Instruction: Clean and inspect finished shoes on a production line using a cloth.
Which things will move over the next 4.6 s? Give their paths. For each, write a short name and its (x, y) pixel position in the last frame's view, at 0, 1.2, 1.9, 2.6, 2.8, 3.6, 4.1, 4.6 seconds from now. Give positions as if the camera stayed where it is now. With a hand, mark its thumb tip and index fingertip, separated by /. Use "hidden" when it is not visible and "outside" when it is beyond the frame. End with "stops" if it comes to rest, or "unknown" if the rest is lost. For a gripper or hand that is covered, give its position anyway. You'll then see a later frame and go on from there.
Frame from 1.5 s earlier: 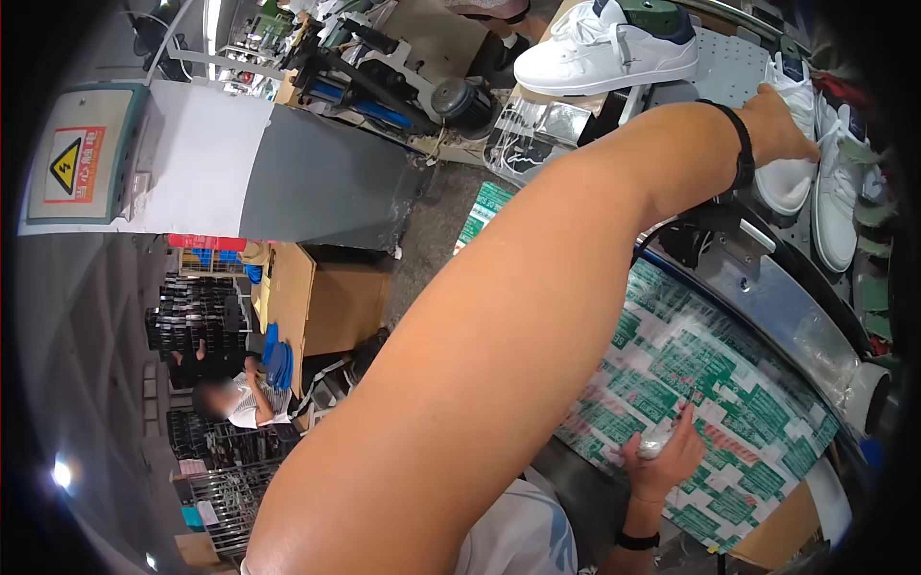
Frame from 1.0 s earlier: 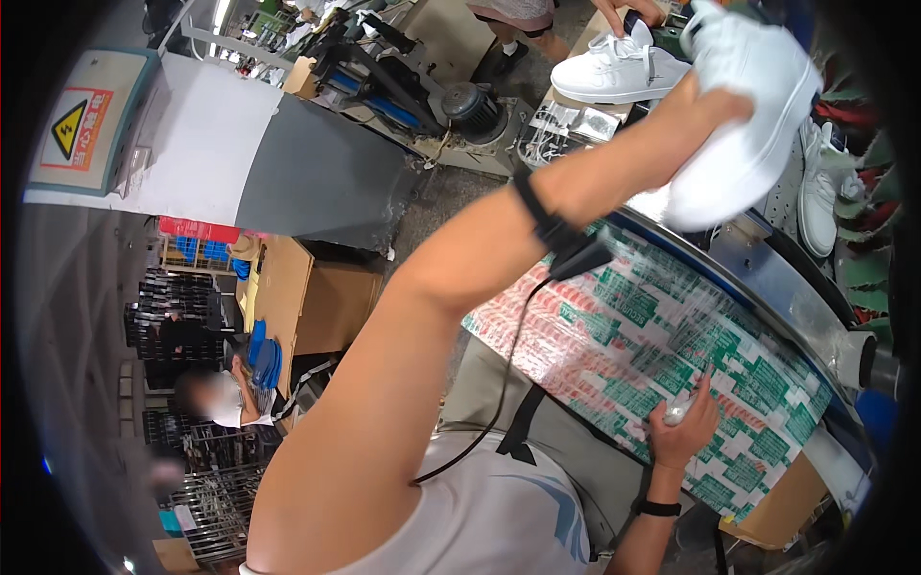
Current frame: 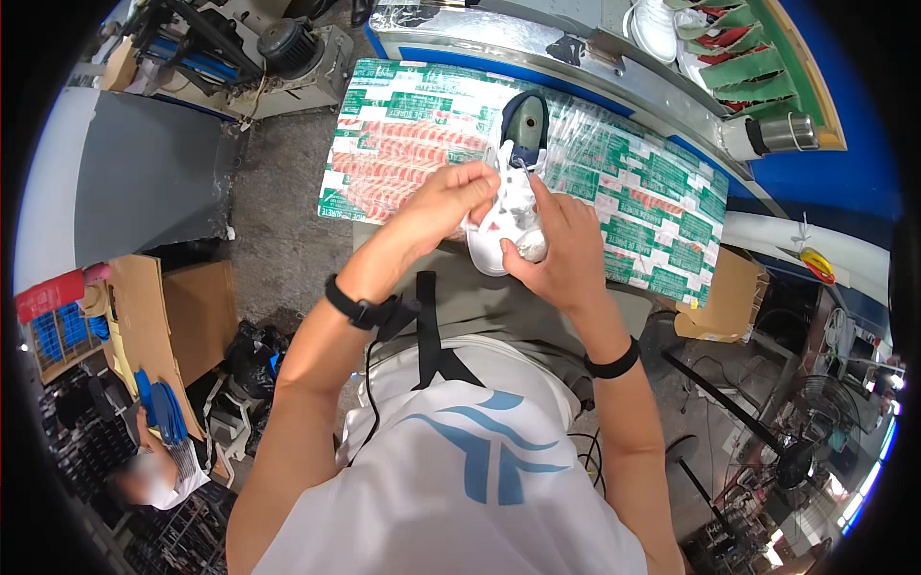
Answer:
lace hook with cloth-wrapped handle: (532, 241) (470, 305) (561, 265) (559, 242) (560, 242) (501, 250) (522, 270) (530, 278)
left hand: (498, 185)/(491, 191) (525, 151)/(541, 101) (530, 151)/(543, 114) (532, 151)/(545, 112) (537, 155)/(547, 112) (541, 155)/(547, 112) (534, 154)/(549, 112) (530, 151)/(545, 112)
right hand: (506, 248)/(534, 179) (453, 309)/(464, 252) (546, 265)/(572, 202) (534, 242)/(554, 196) (533, 244)/(554, 196) (479, 255)/(508, 193) (502, 273)/(524, 210) (507, 281)/(529, 216)

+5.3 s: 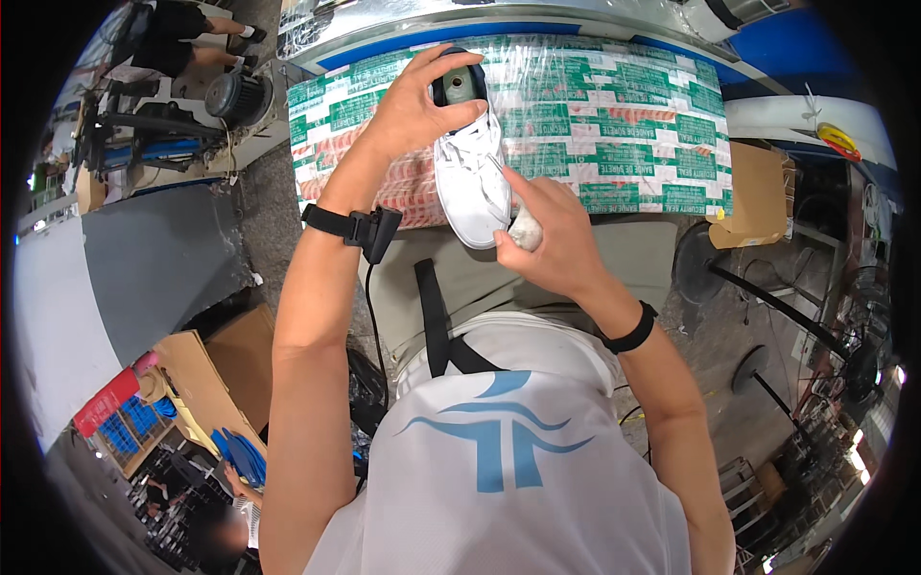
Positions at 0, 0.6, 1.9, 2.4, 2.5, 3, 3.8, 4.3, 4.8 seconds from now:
white sneaker with navy collar: (469, 161) (458, 155) outside outside outside hidden hidden hidden hidden
white sneaker with navy collar: hidden hidden outside outside (387, 19) (473, 140) (475, 125) (480, 136) (476, 141)
lace hook with cloth-wrapped handle: (525, 229) (533, 233) (583, 166) (579, 157) (579, 154) (570, 173) (452, 195) (482, 235) (516, 204)
left hand: (477, 108)/(478, 61) (439, 110)/(434, 50) outside outside (379, 9)/outside (459, 155)/(419, 123) (479, 99)/(476, 45) (482, 98)/(479, 45) (458, 128)/(446, 145)
right hand: (507, 238)/(503, 168) (502, 245)/(519, 167) (566, 168)/(588, 116) (564, 161)/(590, 111) (564, 157)/(589, 107) (543, 182)/(566, 130) (427, 208)/(443, 144) (463, 248)/(459, 175) (488, 216)/(495, 139)

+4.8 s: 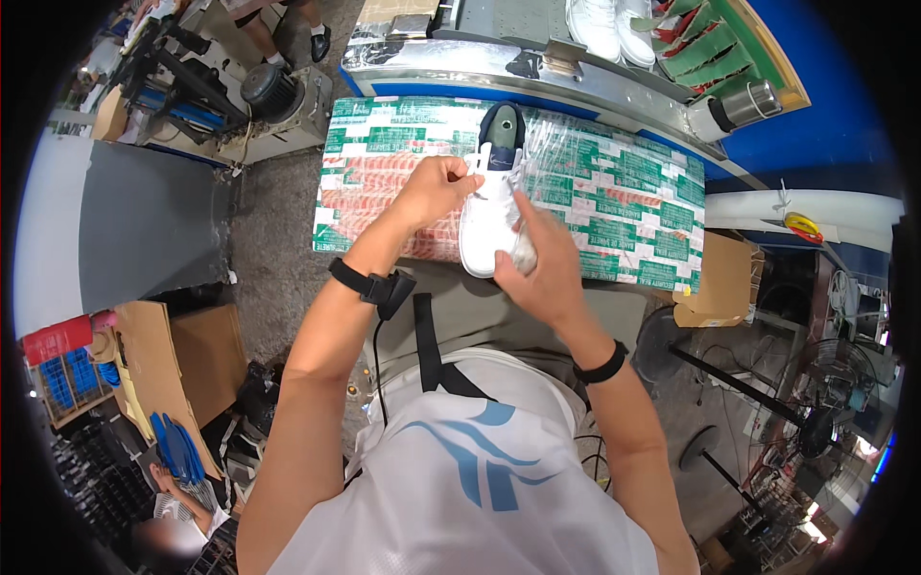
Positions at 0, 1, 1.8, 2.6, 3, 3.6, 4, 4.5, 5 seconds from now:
white sneaker with navy collar: (492, 194) (493, 197) (494, 200) (496, 198) (495, 202) (495, 198) (496, 200) (452, 184) outside
lace hook with cloth-wrapped handle: (522, 252) (530, 296) (516, 268) (501, 261) (526, 276) (524, 254) (518, 274) (566, 215) (560, 219)
left hand: (480, 179)/(466, 191) (520, 152)/(519, 112) (518, 154)/(516, 113) (520, 157)/(517, 112) (515, 157)/(516, 114) (517, 156)/(515, 111) (511, 157)/(513, 112) (446, 175)/(433, 161) outside
right hand: (496, 258)/(518, 194) (512, 300)/(532, 235) (490, 281)/(502, 225) (486, 263)/(508, 204) (502, 285)/(515, 230) (495, 267)/(505, 217) (504, 272)/(524, 219) (553, 211)/(581, 177) (544, 218)/(570, 171)

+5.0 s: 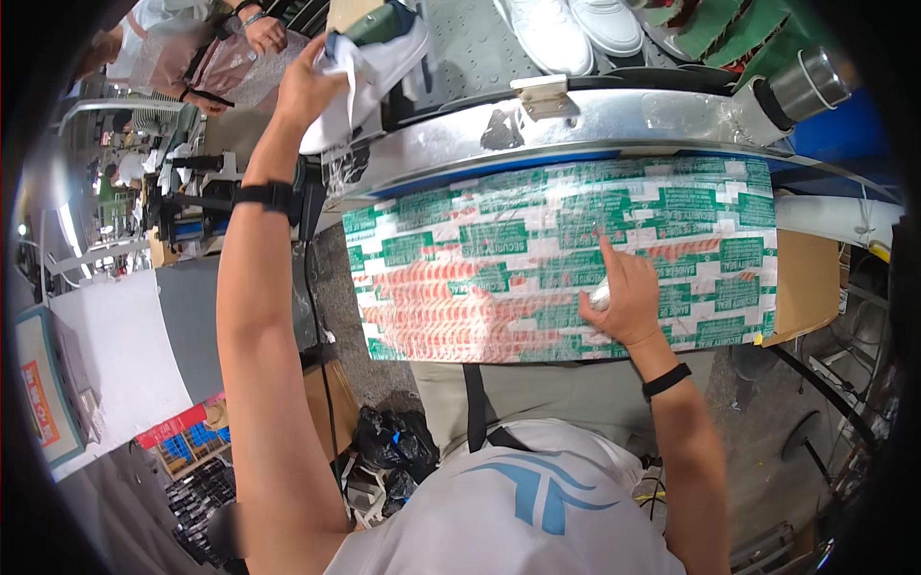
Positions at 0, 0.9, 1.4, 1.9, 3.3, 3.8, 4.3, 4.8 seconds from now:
white sneaker with navy collar: (547, 32) outside (518, 291) (522, 291) (518, 309) stops
lace hook with cloth-wrapped handle: (600, 295) (592, 295) (600, 278) (550, 363) (566, 354) (579, 361) (627, 364) (589, 353)
left hand: (354, 73)/(322, 39) outside (539, 308)/(482, 252) (434, 232)/(423, 223) (544, 263)/(528, 187) stops
right hand: (585, 291)/(603, 236) (575, 295)/(599, 238) (582, 277)/(602, 226) (536, 360)/(537, 308) (553, 348)/(557, 294) (551, 369)/(563, 314) (602, 369)/(608, 324) (576, 357)/(591, 307)

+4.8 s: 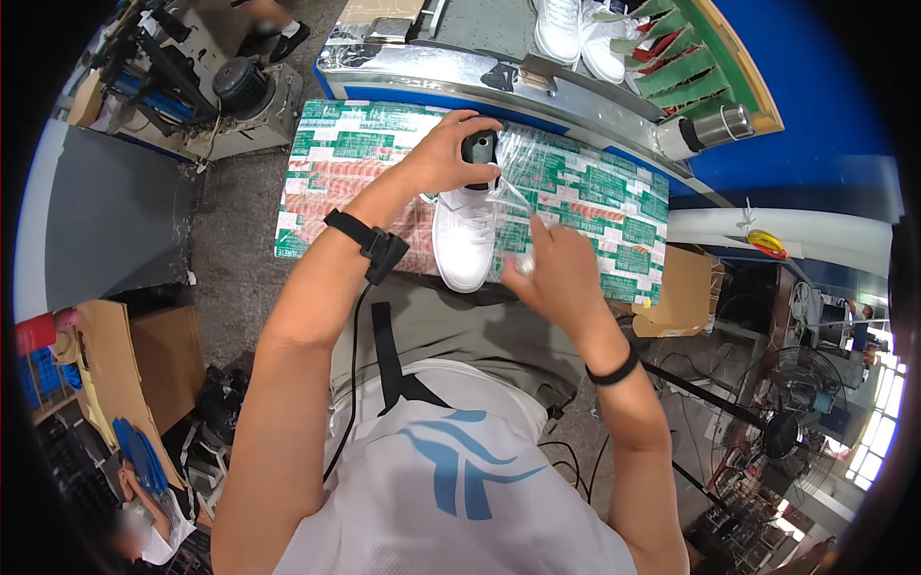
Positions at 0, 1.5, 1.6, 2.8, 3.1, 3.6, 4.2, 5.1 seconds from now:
white sneaker with navy collar: (466, 211) (467, 213) (466, 211) (467, 211) (468, 210) (466, 209) (455, 197) outside
lace hook with cloth-wrapped handle: (525, 262) (482, 269) (473, 261) (514, 272) (505, 268) (502, 269) (513, 247) (514, 225)
left hand: (495, 176)/(498, 127) (503, 178)/(503, 126) (500, 177)/(501, 128) (495, 176)/(502, 125) (493, 176)/(498, 123) (487, 174)/(495, 124) (454, 164)/(453, 103) outside
right hand: (513, 264)/(534, 221) (464, 268)/(487, 205) (459, 264)/(476, 205) (491, 279)/(506, 230) (484, 268)/(505, 220) (481, 273)/(505, 222) (482, 249)/(516, 207) (505, 220)/(521, 198)

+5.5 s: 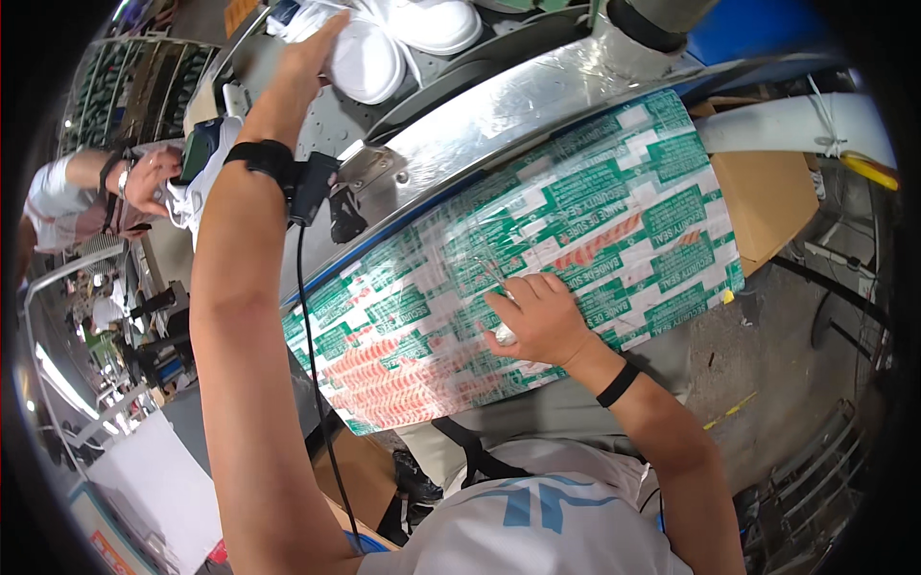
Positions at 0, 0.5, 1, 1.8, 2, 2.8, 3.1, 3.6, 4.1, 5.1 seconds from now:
white sneaker with navy collar: (350, 43) (210, 189) (418, 361) (410, 382) (415, 384) (422, 387) (430, 392) (421, 404) (428, 400) (421, 395)
lace hook with cloth-wrapped handle: (507, 331) (507, 316) (519, 295) (434, 412) (444, 450) (475, 423) (486, 439) (525, 468) (480, 411) (455, 441)
left hand: (349, 17)/(333, 38) (194, 170)/(226, 155) (434, 352)/(377, 338) (402, 351)/(371, 298) (399, 349)/(372, 300) (408, 345)/(375, 300) (418, 349)/(387, 302) (417, 363)/(373, 329) (407, 348)/(370, 320) (415, 350)/(373, 317)
right hand: (494, 329)/(494, 299) (491, 316)/(494, 290) (497, 302)/(501, 242) (427, 427)/(397, 384) (437, 465)/(412, 420) (468, 420)/(433, 382) (478, 443)/(451, 402) (515, 467)/(488, 427) (461, 428)/(449, 375) (450, 443)/(416, 406)

